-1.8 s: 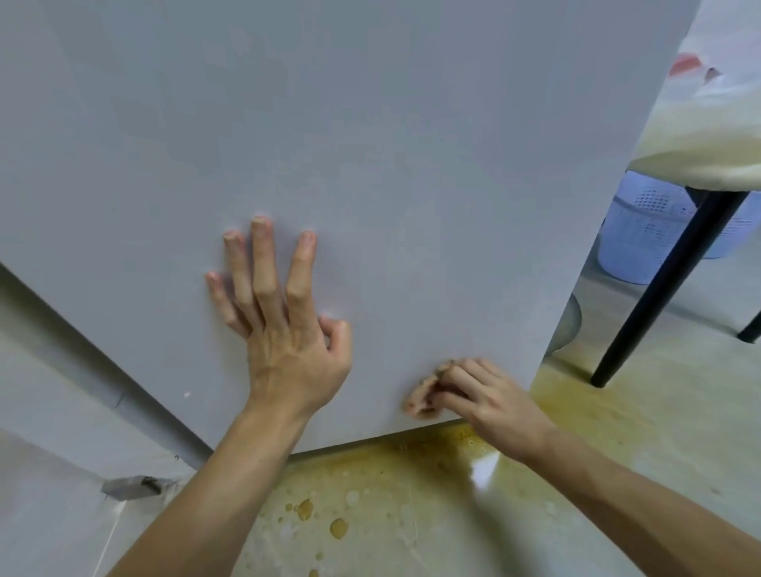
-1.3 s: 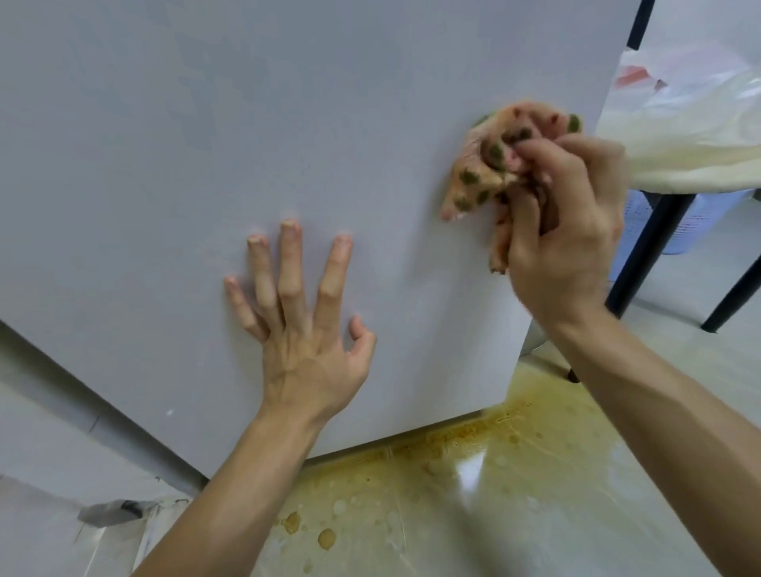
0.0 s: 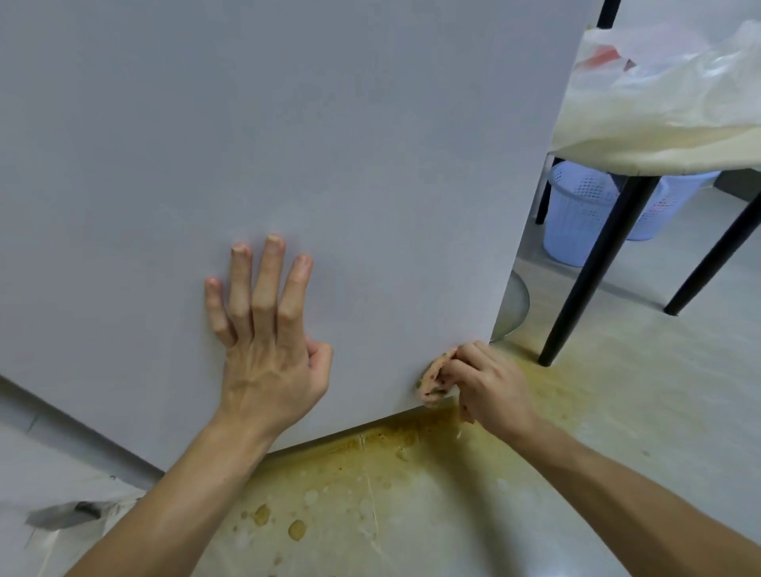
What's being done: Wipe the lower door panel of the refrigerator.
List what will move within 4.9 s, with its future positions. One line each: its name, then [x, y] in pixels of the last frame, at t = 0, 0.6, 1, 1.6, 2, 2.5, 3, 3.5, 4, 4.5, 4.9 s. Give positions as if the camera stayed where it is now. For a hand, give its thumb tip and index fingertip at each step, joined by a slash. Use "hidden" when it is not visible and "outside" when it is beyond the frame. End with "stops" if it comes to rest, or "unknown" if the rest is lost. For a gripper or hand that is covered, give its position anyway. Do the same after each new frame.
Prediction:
pink floral rag: [438, 378] [373, 239] [351, 360] [292, 357] [296, 234] [261, 388] [90, 226] [95, 281] [123, 407] outside [179, 442]
left hand: [291, 332]/[290, 248] [262, 324]/[225, 253] [257, 333]/[225, 259] [201, 339]/[153, 260] [185, 343]/[146, 265] [152, 335]/[82, 272] [132, 342]/[36, 283] [45, 358]/outside outside outside outside
right hand: [465, 382]/[449, 376] [400, 247]/[403, 240] [370, 354]/[361, 348] [314, 340]/[305, 346] [323, 237]/[313, 225] [294, 389]/[273, 388] [143, 227]/[124, 214] [129, 278]/[112, 278] [152, 389]/[140, 398] outside [209, 449]/[185, 446]

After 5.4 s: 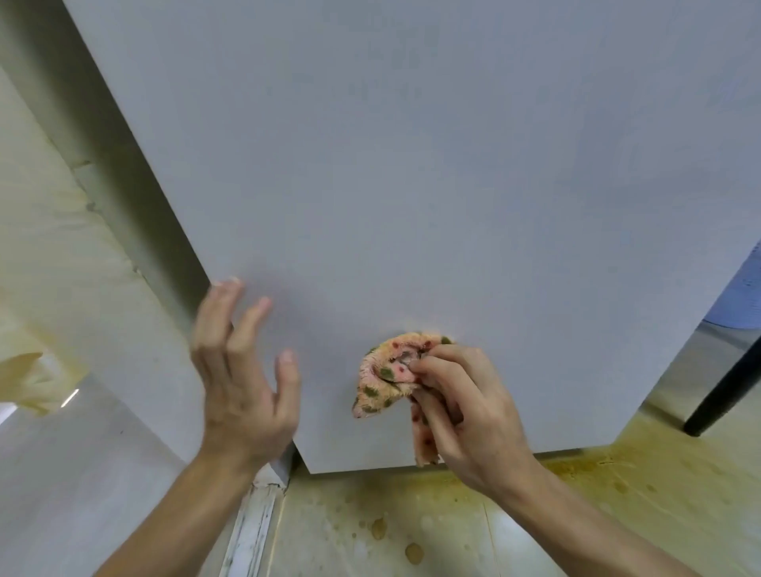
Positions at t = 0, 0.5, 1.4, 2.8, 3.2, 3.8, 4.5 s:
pink floral rag: [398, 376] [400, 389] [463, 372] [351, 390] [384, 380] [401, 358] [429, 373]
left hand: [286, 346]/[269, 300] [367, 355]/[383, 379] [426, 390]/[415, 315] [256, 259]/[347, 287] [278, 302]/[308, 329] [312, 384]/[314, 320] [299, 318]/[299, 329]
right hand: [426, 381]/[420, 362] [437, 384]/[443, 346] [456, 273]/[414, 306] [457, 396]/[409, 374] [480, 331]/[490, 321] [525, 289]/[516, 270] [552, 236]/[535, 293]

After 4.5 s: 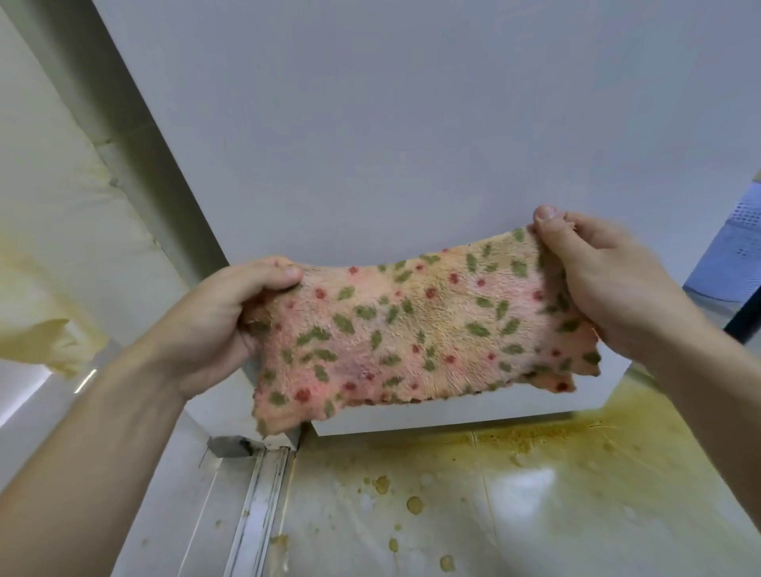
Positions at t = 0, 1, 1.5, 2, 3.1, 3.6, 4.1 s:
pink floral rag: [422, 330] [384, 382] [380, 317] [354, 336] [418, 264] [407, 104] [461, 346]
left hand: [304, 280]/[304, 291] [370, 307]/[390, 310] [339, 262]/[346, 268] [349, 297]/[365, 264] [371, 244]/[362, 236] [254, 221]/[258, 201] [265, 236]/[272, 216]
right hand: [536, 203]/[521, 259] [476, 268]/[484, 333] [424, 298]/[429, 299] [402, 348]/[403, 312] [397, 293]/[425, 259] [320, 174]/[362, 101] [442, 373]/[429, 342]

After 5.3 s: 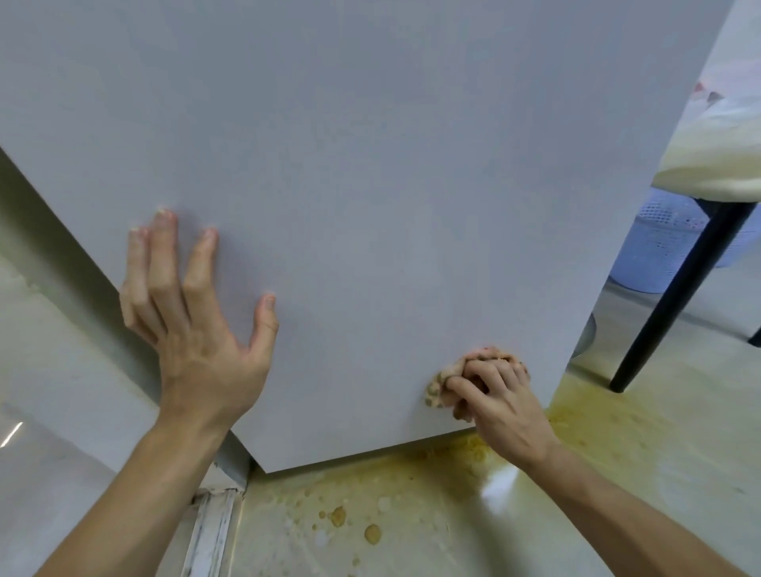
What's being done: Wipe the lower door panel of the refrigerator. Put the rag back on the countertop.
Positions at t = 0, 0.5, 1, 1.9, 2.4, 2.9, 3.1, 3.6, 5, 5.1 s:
pink floral rag: [470, 371] [510, 234] [531, 373] [511, 335] [463, 303] [349, 204] [269, 200] [319, 328] outside outside
left hand: [259, 287]/[197, 231] [329, 311]/[341, 239] [337, 312]/[347, 247] [345, 333]/[357, 279] [335, 338]/[348, 280] [291, 338]/[260, 273] [272, 329]/[199, 262] [229, 330]/[182, 262] [257, 562]/[306, 563] outside
right hand: [470, 392]/[452, 374] [528, 231]/[518, 218] [538, 367]/[529, 367] [520, 335]/[510, 323] [472, 305]/[464, 294] [353, 206]/[339, 197] [284, 204]/[262, 197] [335, 332]/[304, 329] outside/[276, 546] outside/[318, 575]

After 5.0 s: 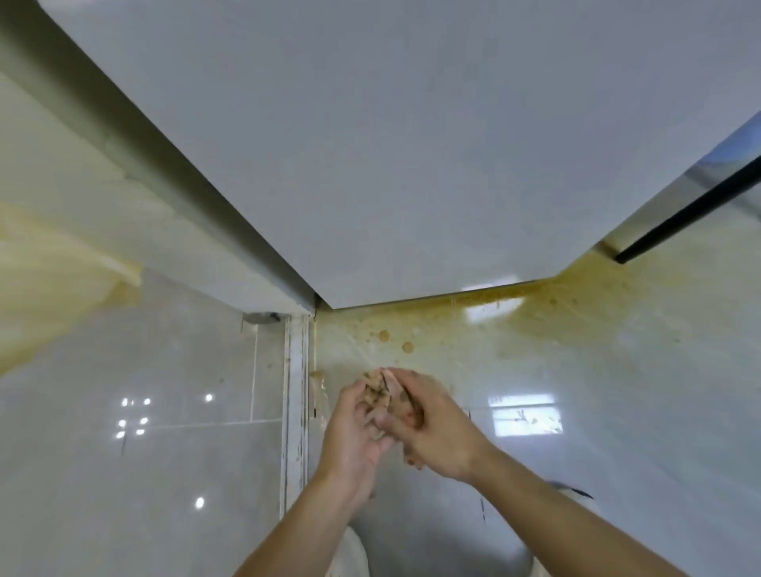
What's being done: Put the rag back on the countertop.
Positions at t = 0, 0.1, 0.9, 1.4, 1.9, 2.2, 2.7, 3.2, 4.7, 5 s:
pink floral rag: [390, 399] [396, 420] hidden hidden hidden hidden hidden hidden hidden hidden
left hand: [369, 383]/[394, 383] [375, 416]/[403, 412] unknown
right hand: [373, 410]/[374, 373] [401, 441]/[403, 390] unknown

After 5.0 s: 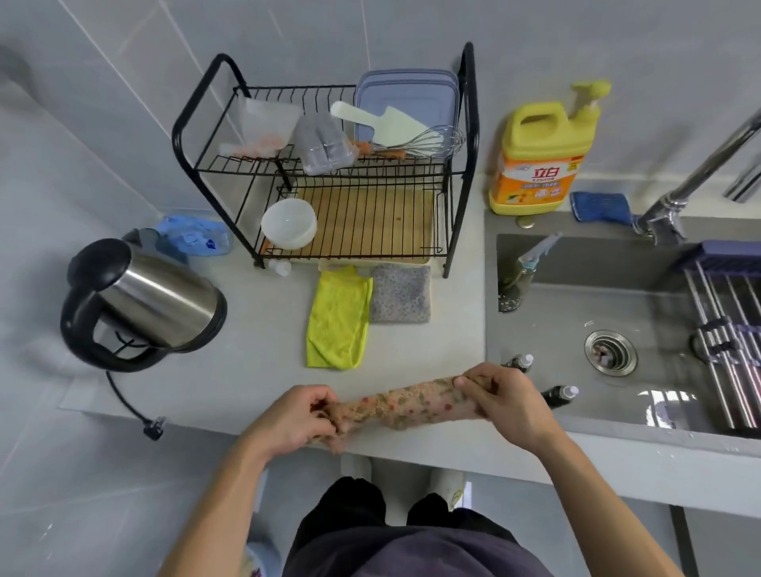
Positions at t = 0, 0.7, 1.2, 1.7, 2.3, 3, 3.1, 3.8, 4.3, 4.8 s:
pink floral rag: [404, 406] [384, 384] [394, 385] [396, 383] [394, 387] [396, 350] [401, 358] [395, 366] [393, 328] [393, 363]
left hand: [330, 433]/[336, 422] [320, 364]/[322, 355] [335, 373]/[329, 383] [333, 370]/[330, 374] [335, 373]/[332, 376] [319, 335]/[321, 332] [333, 351]/[335, 345] [317, 344]/[321, 336] [301, 325]/[305, 325] [315, 331]/[315, 325]
right hand: [459, 381]/[462, 392] [446, 348]/[457, 326] [460, 351]/[474, 350] [462, 346]/[461, 341] [460, 359]/[469, 356] [492, 334]/[490, 325] [487, 332]/[487, 336] [486, 358]/[482, 348] [499, 319]/[490, 325] [486, 326]/[485, 326]

